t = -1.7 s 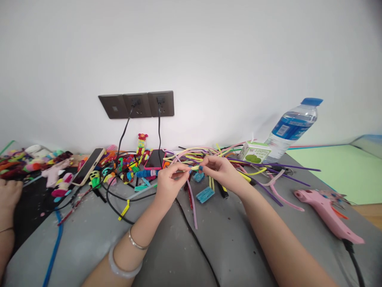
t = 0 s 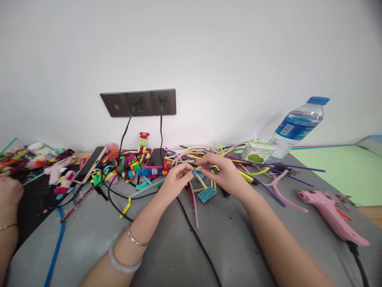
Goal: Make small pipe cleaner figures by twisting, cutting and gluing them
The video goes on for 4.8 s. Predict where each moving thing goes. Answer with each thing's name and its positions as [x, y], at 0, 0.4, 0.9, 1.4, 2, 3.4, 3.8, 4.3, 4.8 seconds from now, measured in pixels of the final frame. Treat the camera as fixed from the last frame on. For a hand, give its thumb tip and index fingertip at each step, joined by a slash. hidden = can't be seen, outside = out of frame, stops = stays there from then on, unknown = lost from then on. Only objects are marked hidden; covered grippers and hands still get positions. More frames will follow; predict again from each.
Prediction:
short pale yellow pipe cleaner piece: [201, 180] [198, 179] [195, 173] [194, 167] [193, 167] [194, 167] [197, 172] stops
short pale yellow pipe cleaner piece: [212, 183] [212, 183] [212, 183] [212, 183] [212, 183] [212, 183] [212, 183] [208, 174] [205, 166]
left hand: [197, 172]/[196, 173] [196, 170]/[194, 174] [193, 165]/[190, 169] [188, 163]/[186, 170] [191, 169]/[193, 168] [188, 169]/[188, 173] [192, 177]/[191, 178] [195, 171]/[192, 169] [197, 170]/[195, 166]
right hand: [199, 168]/[195, 167] [201, 167]/[199, 169] [198, 168]/[198, 171] [194, 168]/[193, 169] [199, 165]/[197, 169] [202, 164]/[200, 166] [211, 175]/[217, 180] [214, 179]/[214, 182] [204, 169]/[200, 167]

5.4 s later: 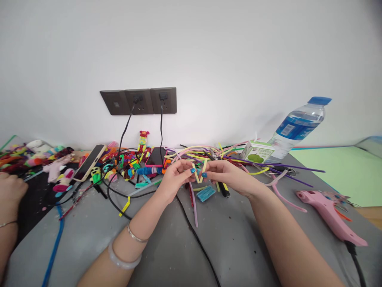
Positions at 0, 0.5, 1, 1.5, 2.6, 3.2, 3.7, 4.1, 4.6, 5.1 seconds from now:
short pale yellow pipe cleaner piece: [196, 174] [198, 176] [199, 176] [199, 178] [199, 183] [197, 182] [195, 179] [193, 177] [196, 183] [196, 184]
short pale yellow pipe cleaner piece: [204, 169] [200, 173] [200, 173] [201, 175] [201, 183] [199, 182] [197, 179] [195, 176] [198, 182] [200, 184]
left hand: [197, 169]/[194, 167] [200, 172]/[197, 169] [201, 173]/[198, 169] [203, 176]/[197, 172] [204, 176]/[196, 176] [202, 174]/[196, 174] [200, 173]/[195, 172] [198, 171]/[191, 171] [203, 176]/[196, 176] [204, 178]/[197, 176]
right hand: [200, 175]/[202, 177] [198, 178]/[204, 180] [197, 181]/[204, 178] [199, 183]/[204, 178] [201, 169]/[204, 167] [202, 167]/[201, 168] [200, 169]/[204, 174] [203, 164]/[203, 168] [200, 172]/[198, 172] [201, 172]/[201, 175]

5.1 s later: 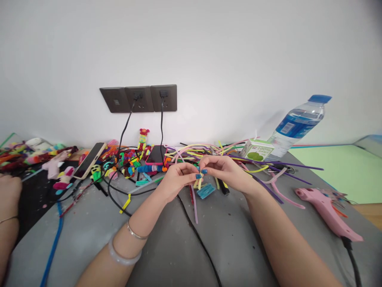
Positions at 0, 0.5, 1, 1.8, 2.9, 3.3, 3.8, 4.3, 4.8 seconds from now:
short pale yellow pipe cleaner piece: [200, 181] [192, 177] [201, 176] [202, 175] [204, 176] [203, 171] [196, 165] stops
short pale yellow pipe cleaner piece: [217, 183] [217, 183] [217, 183] hidden hidden [214, 154] [208, 161] stops
left hand: [205, 175]/[198, 174] [198, 172]/[191, 164] [201, 172]/[197, 170] [198, 176]/[197, 174] [199, 177]/[197, 174] [199, 174]/[197, 171] [196, 170]/[193, 164] [194, 168]/[193, 164] [193, 164]/[191, 164]
right hand: [201, 170]/[201, 172] [205, 170]/[202, 171] [214, 175]/[212, 175] [216, 181]/[217, 181] [217, 178]/[216, 180] [211, 159]/[211, 154] [200, 162]/[202, 164] [200, 164]/[203, 166] [202, 165]/[203, 163]

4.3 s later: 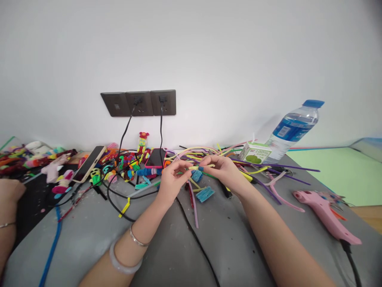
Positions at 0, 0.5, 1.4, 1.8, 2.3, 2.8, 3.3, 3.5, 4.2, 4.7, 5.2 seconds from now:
short pale yellow pipe cleaner piece: [193, 168] [196, 167] [196, 166] [196, 167] [199, 172] [201, 173] [204, 184] [201, 186] stops
short pale yellow pipe cleaner piece: [206, 166] [204, 166] [200, 165] [200, 167] [202, 172] [204, 171] [204, 163] [194, 165] [190, 165] [196, 174] [196, 175]
left hand: [193, 171]/[192, 167] [192, 167]/[190, 167] [191, 164]/[188, 164] [191, 164]/[188, 164] [194, 166]/[191, 167] [196, 168]/[194, 167] [203, 178]/[202, 176] [198, 170]/[197, 172] [195, 173]/[191, 176] [198, 185]/[196, 184] [199, 186]/[194, 187]
right hand: [199, 168]/[202, 169] [201, 169]/[201, 167] [206, 165]/[206, 167] [206, 166]/[206, 168] [208, 170]/[206, 173] [210, 169]/[208, 171] [205, 163]/[206, 164] [200, 169]/[202, 169] [198, 170]/[200, 172] [197, 177]/[200, 182] [199, 177]/[199, 182]

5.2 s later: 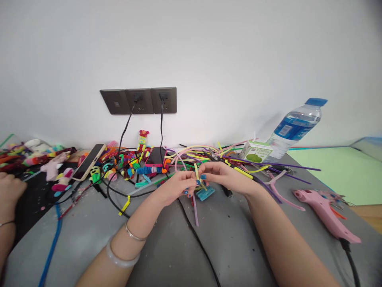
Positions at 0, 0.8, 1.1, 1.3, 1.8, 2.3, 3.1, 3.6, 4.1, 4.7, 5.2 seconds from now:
short pale yellow pipe cleaner piece: [197, 173] [199, 169] [199, 169] [199, 169] [201, 166] [202, 165] [197, 167] [205, 170] hidden hidden hidden
flat blue pipe cleaner panel: [205, 193] [205, 193] [205, 193] [205, 193] [205, 193] [205, 193] [205, 193] [206, 192] [207, 191] [198, 173] [200, 169]
left hand: [199, 185]/[195, 186] [196, 174]/[196, 172] [195, 172]/[197, 171] [195, 171]/[197, 171] [192, 169]/[195, 170] [191, 170]/[195, 169] [190, 171]/[191, 171] [206, 202]/[202, 190] [201, 194]/[207, 188] [192, 176]/[199, 169] [197, 175]/[198, 164]
right hand: [200, 175]/[200, 180] [200, 165]/[202, 168] [201, 164]/[203, 169] [201, 165]/[203, 170] [198, 168]/[197, 167] [197, 166]/[198, 167] [200, 166]/[200, 168] [210, 168]/[206, 169] [208, 168]/[207, 172] [201, 171]/[195, 172] [203, 173]/[200, 167]

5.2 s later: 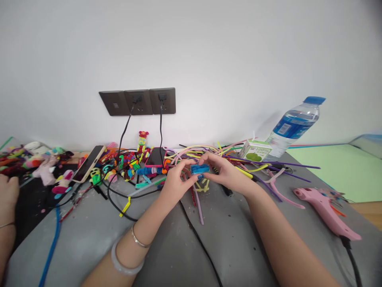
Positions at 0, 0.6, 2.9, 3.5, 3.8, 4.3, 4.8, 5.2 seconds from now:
flat blue pipe cleaner panel: [200, 169] [197, 167] [185, 162] [187, 160] [189, 162] [190, 162] [189, 161] [187, 160]
pink hot glue gun: [321, 205] [321, 205] [323, 153] [231, 168] stops
left hand: [197, 175]/[198, 164] [193, 174]/[196, 163] [186, 163]/[184, 158] [188, 164]/[184, 159] [192, 167]/[187, 162] [192, 168]/[188, 163] [191, 166]/[187, 161] [188, 163]/[184, 158]
right hand: [203, 173]/[200, 167] [202, 167]/[197, 163] [315, 166]/[312, 198] [235, 177]/[237, 200] [232, 180]/[230, 195] stops

